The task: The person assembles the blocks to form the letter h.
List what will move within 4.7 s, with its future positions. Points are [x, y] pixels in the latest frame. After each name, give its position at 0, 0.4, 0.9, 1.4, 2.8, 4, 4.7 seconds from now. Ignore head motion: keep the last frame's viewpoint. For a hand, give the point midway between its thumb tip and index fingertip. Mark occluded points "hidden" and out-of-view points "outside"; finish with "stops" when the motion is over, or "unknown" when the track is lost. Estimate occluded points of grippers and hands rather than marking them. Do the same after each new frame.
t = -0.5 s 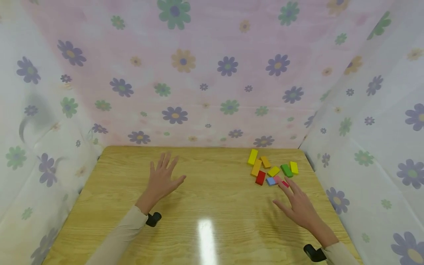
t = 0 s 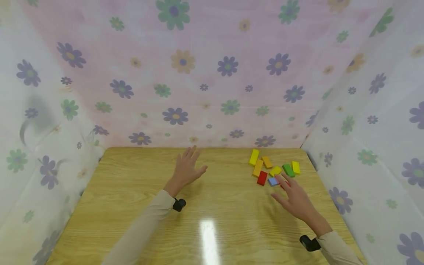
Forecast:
long yellow block: [254, 157] [254, 157] [254, 157] [254, 157] [247, 168] [230, 184] [214, 195]
left hand: [209, 158] [229, 158] [243, 157] [252, 159] [247, 177] [235, 186] [219, 199]
right hand: [278, 186] [273, 180] [269, 177] [267, 172] [262, 167] [257, 172] [258, 171]

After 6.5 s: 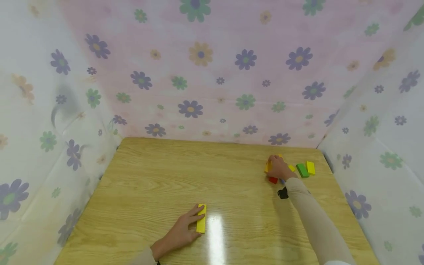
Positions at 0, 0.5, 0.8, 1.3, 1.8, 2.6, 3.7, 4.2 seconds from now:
long orange block: [268, 166] [267, 168] [264, 169] [259, 170] [253, 172] [240, 175] [222, 183] [214, 187]
right hand: [272, 168] [270, 169] [268, 169] [263, 170] [257, 172] [243, 176] [225, 184] [218, 188]

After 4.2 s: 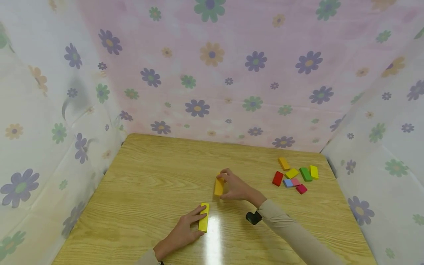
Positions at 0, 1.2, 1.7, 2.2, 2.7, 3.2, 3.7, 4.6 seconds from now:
long orange block: [219, 187] [208, 193] stops
left hand: [209, 225] [209, 225] [210, 225] [210, 222] [209, 215] [214, 210] stops
right hand: [222, 188] [211, 196] [210, 195] [210, 195] [214, 193] [227, 188] [243, 183] [265, 170]

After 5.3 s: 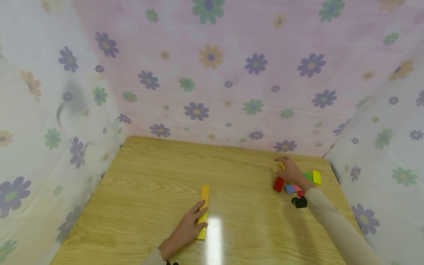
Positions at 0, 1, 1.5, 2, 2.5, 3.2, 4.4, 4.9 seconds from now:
shorter orange block: [283, 166] [282, 167] [282, 169] [281, 168] [273, 168] [260, 171] [240, 175] [233, 175]
right hand: [279, 167] [285, 169] [286, 170] [283, 169] [276, 170] [261, 172] [241, 176] [235, 178]

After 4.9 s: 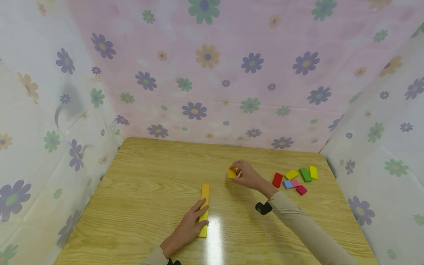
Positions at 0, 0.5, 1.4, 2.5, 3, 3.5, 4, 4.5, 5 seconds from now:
shorter orange block: [233, 173] [225, 174] [214, 177] [207, 179] stops
right hand: [234, 175] [227, 176] [216, 179] [209, 180] [208, 180] [208, 180] [209, 180] [216, 177] [232, 174]

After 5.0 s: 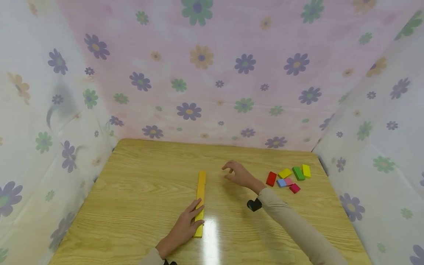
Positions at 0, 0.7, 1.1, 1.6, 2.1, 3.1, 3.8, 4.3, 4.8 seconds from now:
red block: [271, 179] [271, 179] [271, 179] [271, 179] [271, 179] [272, 177] [268, 175] [260, 173] [250, 169]
right hand: [227, 173] [239, 173] [248, 173] [259, 175] [267, 177] [274, 178] [271, 177] [263, 174] [253, 170]

